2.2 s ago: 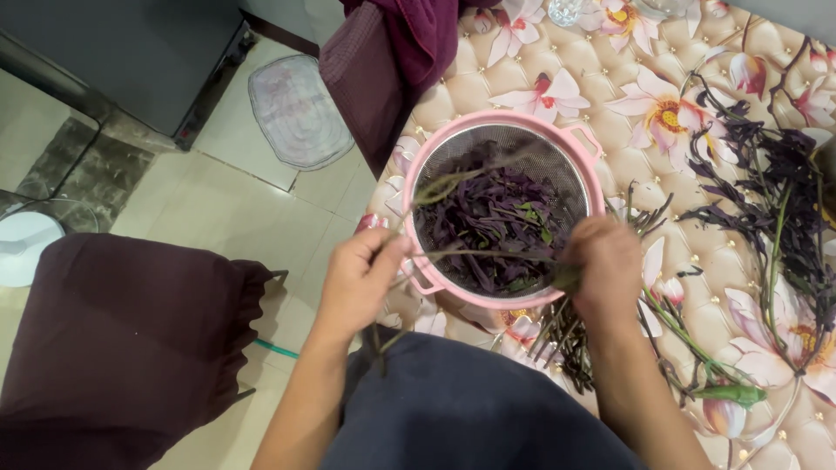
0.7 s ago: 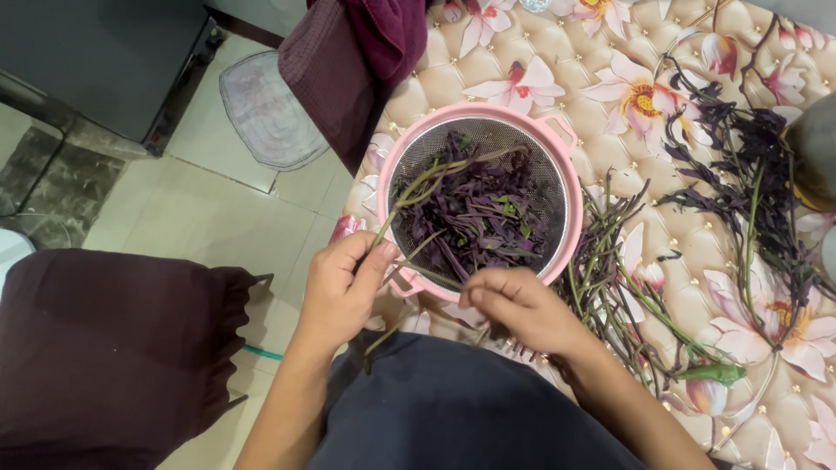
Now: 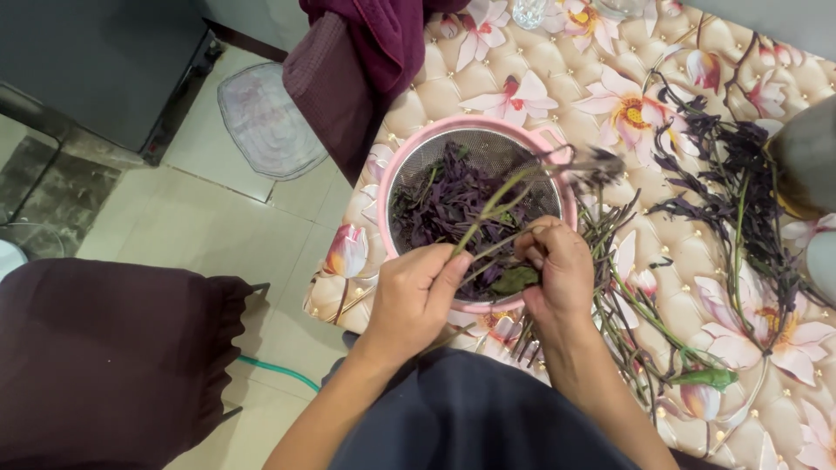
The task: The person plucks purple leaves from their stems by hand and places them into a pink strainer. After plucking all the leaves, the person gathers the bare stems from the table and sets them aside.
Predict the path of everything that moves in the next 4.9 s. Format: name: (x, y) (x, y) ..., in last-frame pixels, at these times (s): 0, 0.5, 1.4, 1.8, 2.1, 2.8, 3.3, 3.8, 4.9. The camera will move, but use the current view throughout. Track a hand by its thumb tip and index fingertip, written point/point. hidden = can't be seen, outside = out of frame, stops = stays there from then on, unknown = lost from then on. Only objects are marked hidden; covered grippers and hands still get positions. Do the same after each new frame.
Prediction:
long branched stem with purple leaves: (468, 238) (366, 213) (422, 234) (383, 218) (380, 214) (453, 239) (404, 223) (411, 227) (438, 253)
left hand: (462, 260)/(458, 262) (362, 239)/(371, 242) (418, 254)/(421, 256) (377, 227)/(378, 232) (379, 235)/(385, 234) (456, 262)/(451, 254) (406, 245)/(404, 245) (414, 250)/(415, 248) (435, 279)/(425, 278)
right hand: (543, 231)/(535, 233) (494, 255)/(493, 210) (452, 222)/(447, 198) (455, 270)/(459, 256) (500, 270)/(500, 265) (549, 230)/(555, 234) (567, 228)/(556, 223) (461, 276)/(459, 264) (473, 234)/(479, 220)

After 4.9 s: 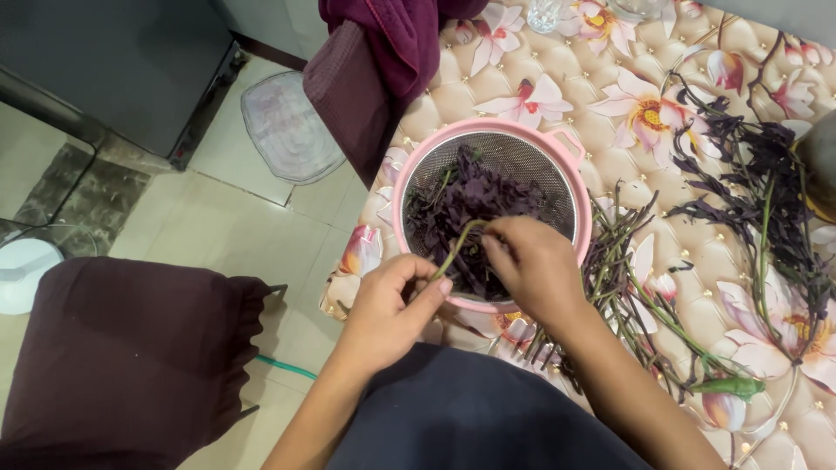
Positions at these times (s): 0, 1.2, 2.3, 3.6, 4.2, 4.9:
long branched stem with purple leaves: (449, 258) (373, 222) (431, 234) (381, 223) (406, 241) (428, 259)
left hand: (445, 285)/(436, 284) (375, 227)/(367, 227) (426, 239)/(414, 255) (367, 233)/(364, 257) (390, 250)/(379, 263) (412, 272)/(400, 284)
right hand: (484, 240)/(490, 226) (487, 273)/(490, 265) (468, 262)/(464, 246) (566, 211)/(559, 188) (502, 225)/(492, 202) (537, 206)/(530, 211)

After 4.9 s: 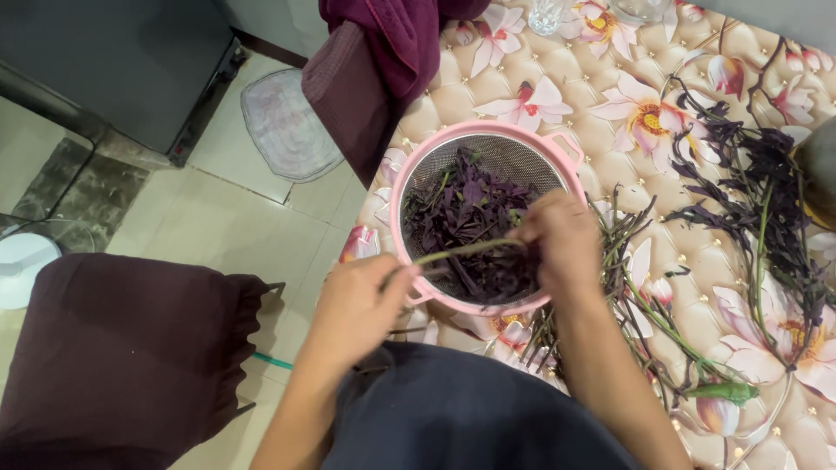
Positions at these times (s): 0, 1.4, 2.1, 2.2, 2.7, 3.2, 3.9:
long branched stem with purple leaves: (428, 258) (401, 236) (445, 258) (455, 262) (478, 271) (497, 323) (703, 337)
left hand: (412, 271)/(400, 283) (365, 254)/(370, 278) (400, 269)/(397, 288) (415, 271)/(411, 289) (447, 274)/(434, 293) (478, 321)/(459, 324) (692, 298)/(670, 305)
right hand: (539, 206)/(532, 210) (521, 241)/(517, 217) (601, 255)/(589, 256) (613, 264)/(600, 263) (650, 281)/(633, 279) (622, 215)/(586, 193) (752, 397)/(732, 380)

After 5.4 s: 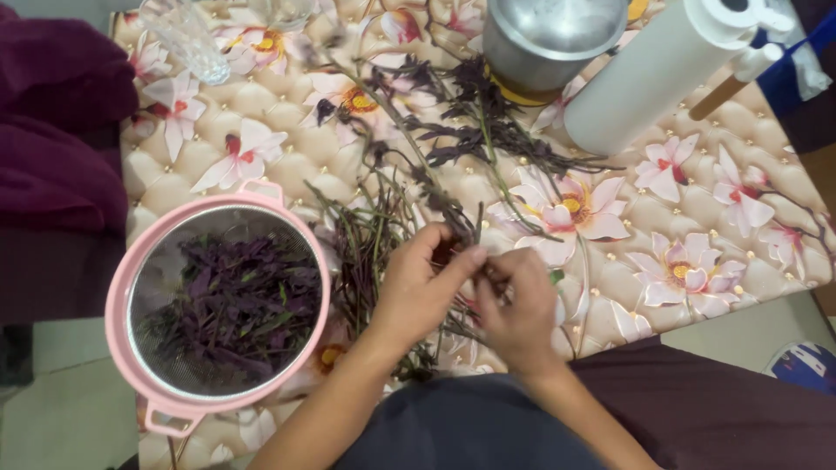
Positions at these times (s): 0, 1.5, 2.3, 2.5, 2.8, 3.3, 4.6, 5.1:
green stem with sparse purple leaves: (415, 154) (393, 219) (421, 225) (406, 234) (394, 238) (341, 237) (331, 254) (334, 252)
left hand: (478, 254)/(468, 251) (404, 303)/(406, 307) (397, 305)/(377, 302) (422, 349)/(399, 328) (385, 306)/(388, 315) (347, 296)/(364, 311) (386, 355)/(384, 335) (381, 359)/(381, 323)
right hand: (479, 273)/(487, 262) (405, 318)/(414, 299) (415, 308)/(427, 283) (413, 305)/(410, 284) (404, 335)/(398, 304) (417, 337)/(417, 334) (399, 364)/(378, 349) (389, 367)/(394, 356)

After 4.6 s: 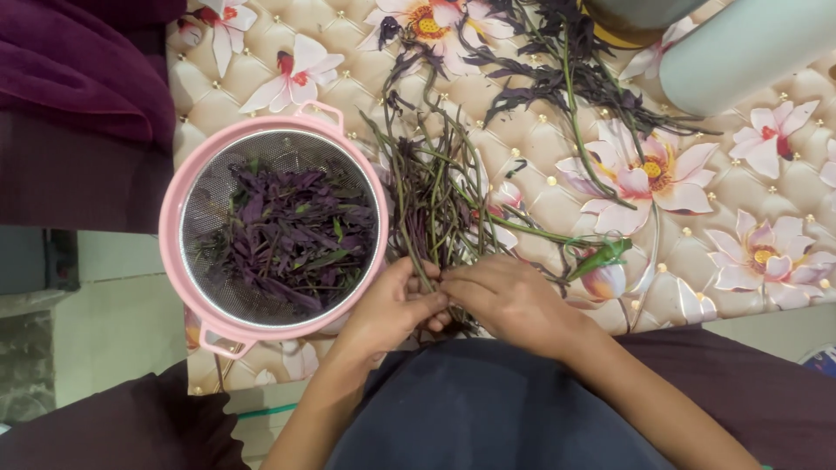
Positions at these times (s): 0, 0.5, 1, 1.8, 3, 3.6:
green stem with sparse purple leaves: (398, 183) (399, 182) (431, 181) (412, 181) (442, 179) (457, 186)
left hand: (443, 296)/(440, 276) (439, 299)/(438, 264) (448, 314)/(458, 279) (422, 258)/(424, 268) (453, 266)/(453, 275) (466, 278)/(464, 286)
right hand: (467, 304)/(448, 287) (448, 307)/(455, 297) (492, 212)/(473, 201) (498, 274)/(498, 268) (471, 270)/(475, 264) (479, 211)/(476, 180)

